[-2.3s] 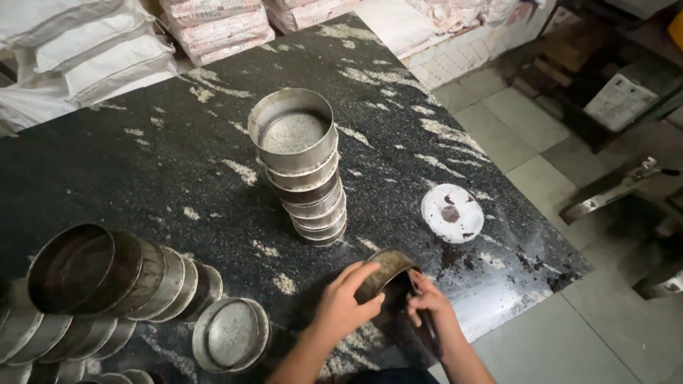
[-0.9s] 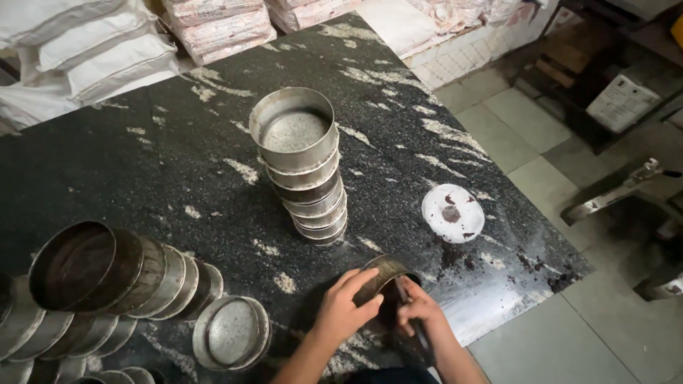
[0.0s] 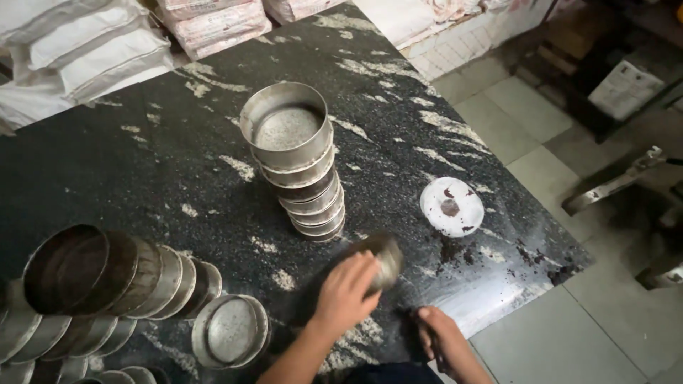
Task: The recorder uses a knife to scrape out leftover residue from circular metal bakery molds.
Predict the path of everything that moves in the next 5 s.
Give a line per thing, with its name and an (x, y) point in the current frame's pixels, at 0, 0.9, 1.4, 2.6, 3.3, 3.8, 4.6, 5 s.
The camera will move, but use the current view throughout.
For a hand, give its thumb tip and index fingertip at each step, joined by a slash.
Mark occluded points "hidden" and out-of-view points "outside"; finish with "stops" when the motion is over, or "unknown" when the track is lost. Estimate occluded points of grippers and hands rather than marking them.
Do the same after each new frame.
dark tarnished round metal mold: (374, 263) (395, 278) (392, 294) (396, 291) (399, 293) (401, 292) (403, 288) (380, 243)
black-handled knife: (430, 334) hidden hidden hidden hidden hidden (426, 322) (398, 305)
left hand: (372, 289)/(368, 256) (386, 299)/(380, 263) (392, 302)/(389, 267) (391, 302)/(388, 260) (399, 303)/(397, 261) (400, 311)/(402, 269) (398, 293)/(401, 264) (382, 247)/(370, 216)
right hand: (419, 317)/(414, 324) (396, 294)/(391, 278) (386, 317)/(382, 308) (392, 308)/(388, 309) (392, 319)/(387, 310) (399, 310)/(394, 307) (400, 325)/(383, 309) (416, 338)/(402, 294)

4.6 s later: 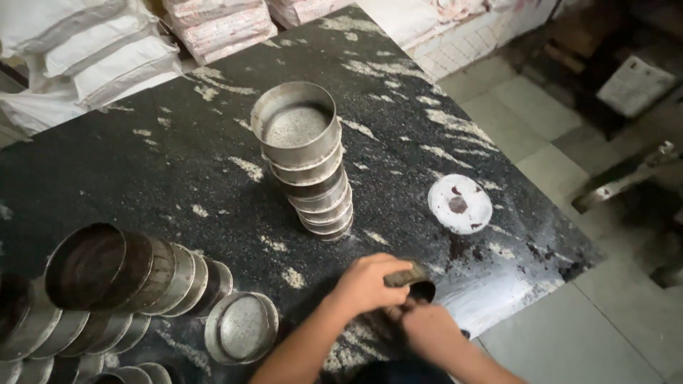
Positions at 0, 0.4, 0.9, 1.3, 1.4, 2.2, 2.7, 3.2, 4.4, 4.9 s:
dark tarnished round metal mold: (409, 283) (385, 239) (384, 256) (386, 236) (391, 241) (368, 218) (374, 222) (374, 224) (388, 249) (368, 272)
black-handled knife: (432, 317) (404, 300) (453, 285) (422, 264) (436, 262) (409, 284) (429, 285) (414, 276) (419, 301) (443, 281)
left hand: (403, 288)/(406, 259) (387, 242)/(374, 212) (386, 284)/(376, 248) (385, 264)/(368, 223) (386, 267)/(372, 224) (375, 250)/(354, 213) (366, 247)/(351, 214) (347, 239)/(349, 218) (383, 280)/(378, 242) (356, 250)/(369, 231)
right hand: (407, 320)/(389, 305) (422, 334)/(408, 290) (444, 299)/(445, 283) (426, 282)/(429, 264) (430, 269)/(432, 248) (424, 318)/(411, 280) (429, 291)/(431, 261) (422, 288)/(408, 278) (422, 306)/(421, 317) (442, 297)/(438, 292)

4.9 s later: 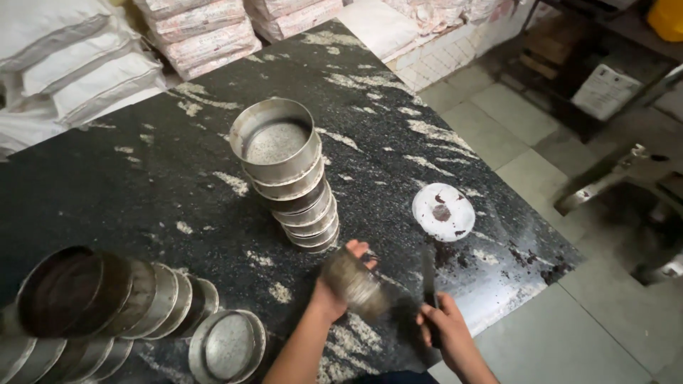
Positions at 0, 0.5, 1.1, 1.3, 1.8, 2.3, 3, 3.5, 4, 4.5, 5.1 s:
dark tarnished round metal mold: (354, 285) (360, 314) (362, 320) (358, 323) (350, 327) (347, 319) (354, 289) (344, 278) (355, 285) (352, 292) (360, 278)
black-handled knife: (430, 290) (405, 282) (403, 292) (433, 287) (413, 291) (394, 296) (390, 313) (421, 278) (392, 298) (385, 307) (383, 325)
left hand: (341, 263)/(355, 243) (372, 272)/(393, 255) (384, 279)/(371, 240) (378, 278)/(365, 237) (369, 280)/(375, 251) (355, 275)/(373, 258) (342, 290)/(359, 273) (346, 242)/(361, 229) (364, 249)/(377, 233) (378, 260)/(388, 240) (379, 264)/(386, 244)
right hand: (429, 307)/(426, 302) (414, 293)/(422, 297) (412, 302)/(419, 307) (431, 292)/(439, 302) (422, 277)/(427, 285) (399, 302)/(405, 310) (396, 327)/(405, 323) (429, 284)/(421, 302) (399, 303)/(408, 305) (396, 310)/(402, 312) (400, 324)/(409, 329)

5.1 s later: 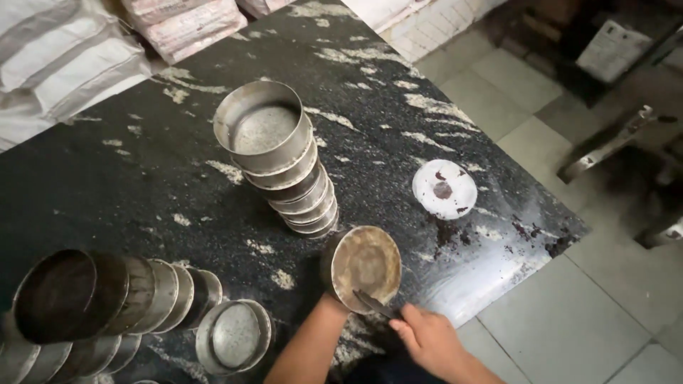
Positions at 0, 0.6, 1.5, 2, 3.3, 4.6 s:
dark tarnished round metal mold: (362, 269) (358, 265) (372, 277) (332, 282) (401, 276) (380, 261)
black-handled knife: (386, 313) (415, 287) (463, 253) (537, 261) (529, 343) (432, 295)
left hand: (381, 254)/(388, 234) (364, 236)/(371, 220) (314, 295)/(323, 287) (306, 246)/(316, 245) (378, 255)/(383, 234) (375, 262)/(361, 236)
right hand: (404, 311)/(413, 315) (419, 298)/(423, 305) (462, 266)/(463, 276) (547, 265)/(534, 283) (527, 339)/(519, 352) (436, 294)/(443, 300)

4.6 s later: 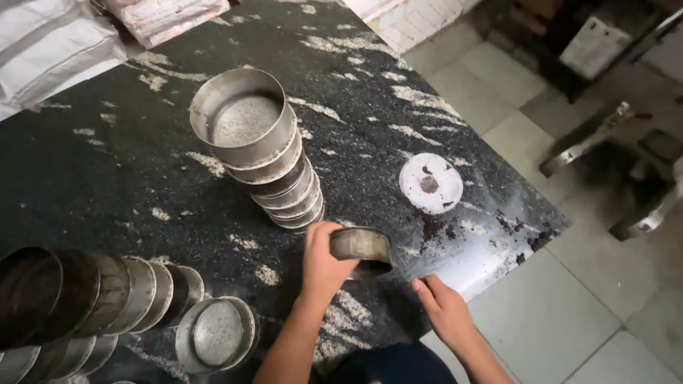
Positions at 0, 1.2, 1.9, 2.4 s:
dark tarnished round metal mold: (361, 252) (361, 241) (353, 266) (351, 263)
black-handled knife: (413, 284) (423, 272) (412, 270) (394, 283)
left hand: (355, 252)/(341, 227) (359, 256)/(334, 225) (357, 280)/(340, 245) (356, 282)/(349, 247)
right hand: (418, 282)/(425, 288) (429, 287)/(423, 297) (417, 276)/(422, 290) (400, 290)/(412, 293)

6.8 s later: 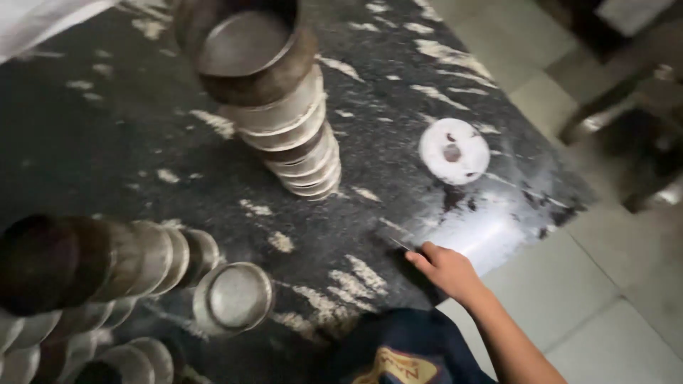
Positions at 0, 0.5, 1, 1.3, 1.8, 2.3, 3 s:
black-handled knife: (408, 249) (393, 272) (368, 304) (429, 226) (374, 249) (400, 320) (368, 250)
right hand: (407, 260)/(422, 263) (394, 285)/(399, 277) (376, 327)/(359, 304) (426, 245)/(429, 223) (380, 267)/(381, 254) (417, 328)/(410, 307) (373, 265)/(373, 252)

